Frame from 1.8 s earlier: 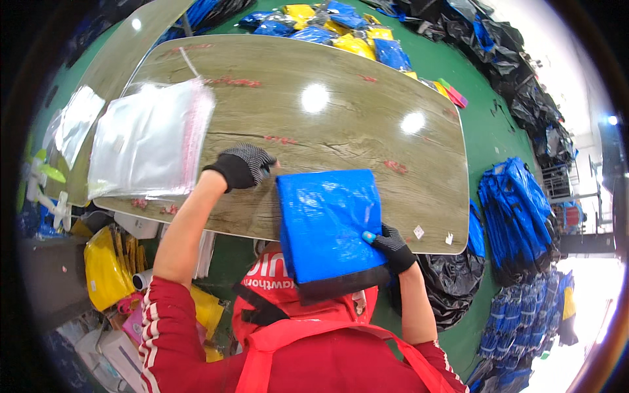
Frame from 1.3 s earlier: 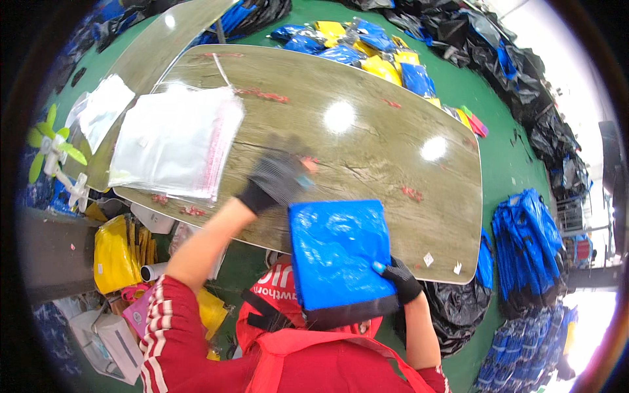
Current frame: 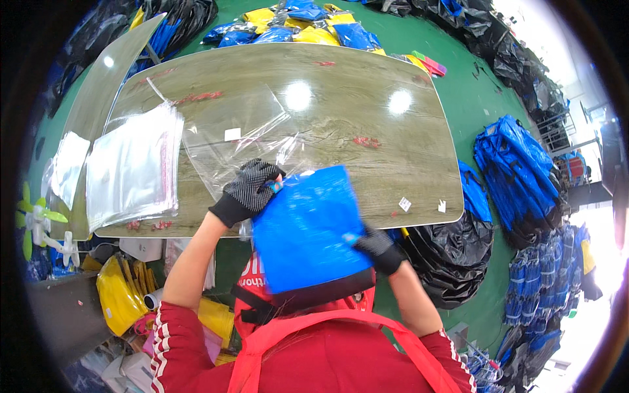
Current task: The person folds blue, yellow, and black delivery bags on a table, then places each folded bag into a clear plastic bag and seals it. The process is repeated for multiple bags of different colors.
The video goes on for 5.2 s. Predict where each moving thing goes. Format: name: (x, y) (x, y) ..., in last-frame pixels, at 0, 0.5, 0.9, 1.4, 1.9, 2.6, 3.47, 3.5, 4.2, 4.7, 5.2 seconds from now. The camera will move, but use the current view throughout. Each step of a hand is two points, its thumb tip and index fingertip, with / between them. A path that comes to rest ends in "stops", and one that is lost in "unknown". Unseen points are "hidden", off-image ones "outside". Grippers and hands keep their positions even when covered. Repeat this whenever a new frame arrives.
small folded blue and black bag: (311, 236) (285, 253) (285, 254) (287, 253) (302, 258) (330, 257) (320, 262) (322, 265) (317, 270) (323, 261) (327, 262)
clear plastic bag: (241, 147) (267, 138) (274, 147) (277, 151) (299, 161) (341, 156) (334, 194) (330, 202) (318, 202) (330, 223) (332, 234)
left hand: (276, 187)/(278, 180) (261, 220)/(261, 194) (244, 197)/(219, 174) (251, 204)/(219, 176) (266, 227)/(256, 207) (284, 201)/(281, 188) (276, 243)/(276, 232) (285, 254)/(282, 243) (295, 318)/(286, 286) (296, 265)/(285, 238) (306, 296)/(307, 255)
right hand: (345, 236)/(344, 221) (325, 184)/(322, 186) (332, 210)/(339, 218) (337, 203)/(336, 204) (347, 220)/(344, 212) (379, 214)/(382, 208) (348, 284)/(344, 281) (348, 285)/(344, 283) (345, 311)/(345, 277) (362, 303)/(353, 278) (357, 272)/(355, 251)

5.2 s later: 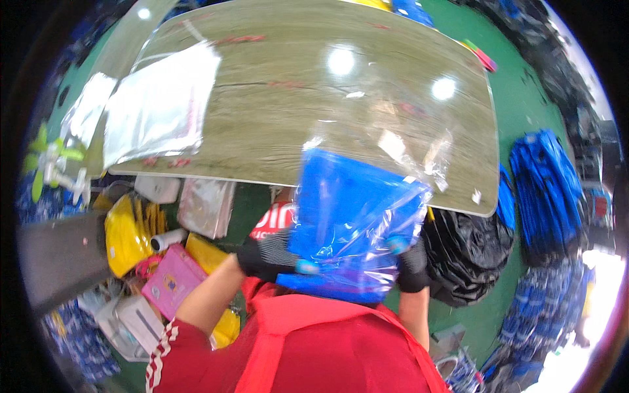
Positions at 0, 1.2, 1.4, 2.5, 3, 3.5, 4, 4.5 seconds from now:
small folded blue and black bag: (352, 226) (321, 223) (327, 229) (367, 188) (370, 203) (359, 230) (364, 234) (367, 211)
clear plastic bag: (364, 196) (324, 207) (330, 216) (356, 210) (360, 222) (365, 223) (371, 221) (374, 194)
left hand: (324, 259)/(332, 215) (278, 203)/(274, 188) (292, 238)/(287, 207) (340, 154)/(326, 95) (316, 170)/(324, 162) (368, 111)/(356, 131) (375, 182)/(390, 167) (454, 77)/(451, 73)
right hand: (382, 243)/(382, 221) (368, 240)/(357, 233) (375, 230)/(369, 210) (422, 192)/(436, 163) (438, 201)/(438, 193) (458, 162)/(445, 169) (428, 180)/(432, 174) (426, 90)/(421, 69)

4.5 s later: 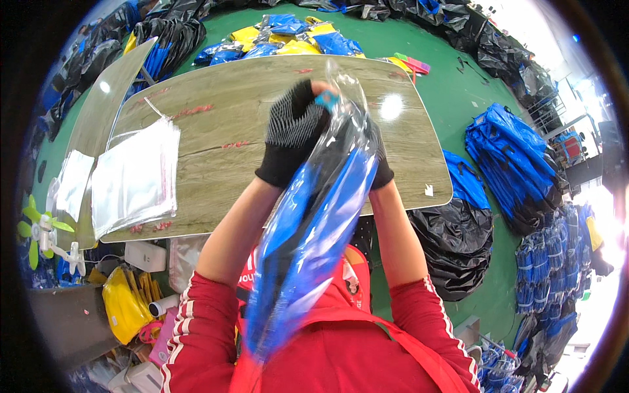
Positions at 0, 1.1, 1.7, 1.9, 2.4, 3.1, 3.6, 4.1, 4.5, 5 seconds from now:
small folded blue and black bag: (313, 226) (307, 228) (317, 228) (319, 224) (321, 227) (313, 219) (318, 238) (291, 95) hidden hidden
clear plastic bag: (314, 211) (308, 212) (318, 214) (320, 213) (322, 217) (313, 212) (318, 238) (290, 91) hidden hidden
large blue and black delivery bag: (456, 226) (456, 226) (456, 226) (456, 226) (456, 226) (456, 226) (456, 226) (456, 213) (516, 166) (379, 144)
left hand: (338, 98)/(338, 96) (258, 151)/(268, 160) (283, 149)/(289, 145) (281, 158)/(291, 148) (282, 160)/(287, 152) (244, 152)/(257, 158) (286, 172)/(287, 148) (236, 70)/(252, 74) (274, 110)/(296, 116) (208, 124)/(221, 113)
right hand: (335, 116)/(330, 100) (363, 165)/(359, 170) (297, 145)/(293, 135) (327, 115)/(332, 110) (302, 154)/(302, 147) (373, 156)/(360, 153) (332, 202)/(328, 189) (415, 222)/(418, 219) (496, 204)/(497, 196) (415, 243)/(412, 230)

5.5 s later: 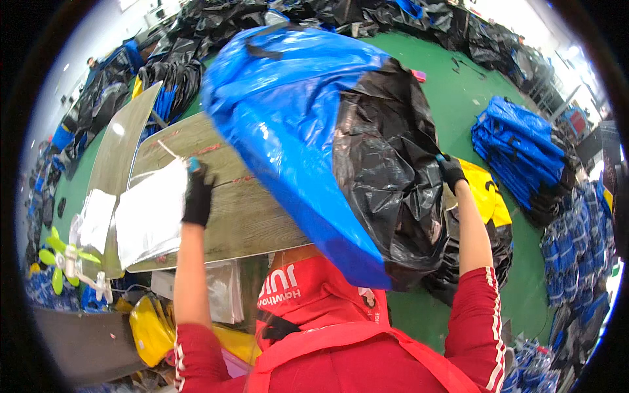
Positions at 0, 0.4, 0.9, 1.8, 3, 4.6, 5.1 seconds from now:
large blue and black delivery bag: (332, 147) (439, 143) (499, 77) (307, 190) (311, 191) (326, 189) (318, 181)
left hand: (204, 169)/(196, 155) (293, 144)/(328, 143) (377, 130)/(348, 112) (211, 291)/(215, 285) (207, 117)/(202, 117) (393, 199)/(406, 177) (403, 219)/(407, 196)
right hand: (437, 154)/(438, 154) (549, 156)/(551, 149) unknown

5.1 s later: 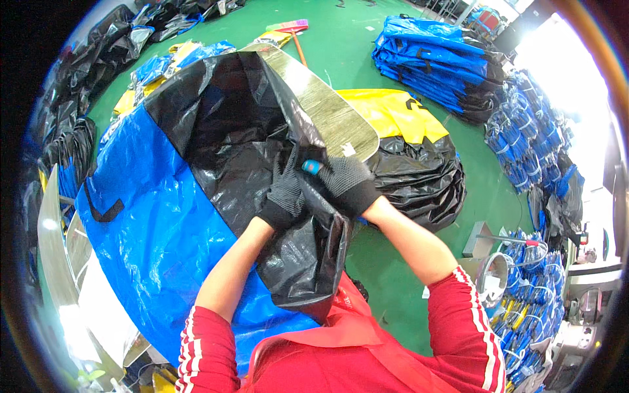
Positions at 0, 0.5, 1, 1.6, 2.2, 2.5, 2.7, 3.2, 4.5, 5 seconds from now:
large blue and black delivery bag: (211, 201) (227, 205) (228, 221) (217, 212) (222, 208) (231, 198) (231, 192) (211, 198) (252, 207) (256, 208)
left hand: (323, 190)/(318, 162) (312, 202)/(310, 165) (181, 357)/(179, 354) (255, 228)/(259, 198) (314, 194)/(307, 164) (121, 203)/(105, 212) (111, 201)/(112, 206) (167, 178)/(147, 162) (190, 201)/(185, 180) (279, 190)/(271, 145)
right hand: (312, 172)/(326, 169) (339, 127)/(344, 116) (302, 166)/(282, 126) (321, 126)/(340, 116) (253, 162)/(236, 136) (279, 136)/(269, 112) (283, 135)/(274, 108) (232, 87)/(227, 66) (291, 123)/(295, 95) (367, 229)/(353, 215)

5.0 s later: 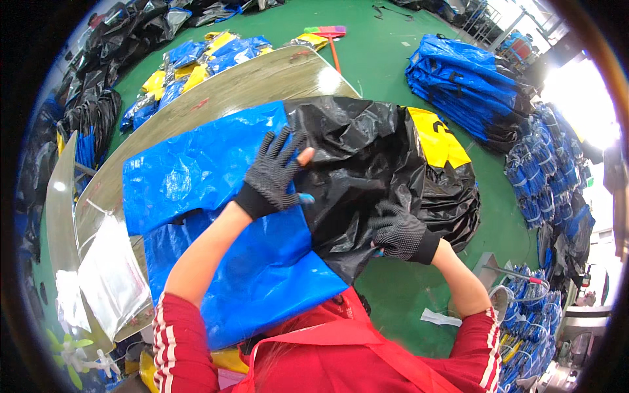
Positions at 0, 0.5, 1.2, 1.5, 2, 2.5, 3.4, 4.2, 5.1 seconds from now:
large blue and black delivery bag: (280, 211) (265, 187) (249, 210) (257, 207) (264, 212) (240, 228) (257, 216) (264, 207) (217, 244)
left hand: (304, 197)/(303, 152) (200, 238)/(212, 219) (147, 271)/(124, 258) (287, 190)/(293, 164) (272, 246)/(288, 215) (133, 334)/(138, 309) (222, 233)/(198, 209) (323, 200)/(303, 163) (251, 226)/(239, 198)
right hand: (385, 248)/(373, 232) (329, 158)/(335, 153) (320, 176)/(333, 160) (320, 191)/(326, 159) (296, 148)/(307, 144) (289, 148)/(305, 142) (295, 156)/(311, 155) (385, 144)/(397, 139) (264, 199)/(272, 165)

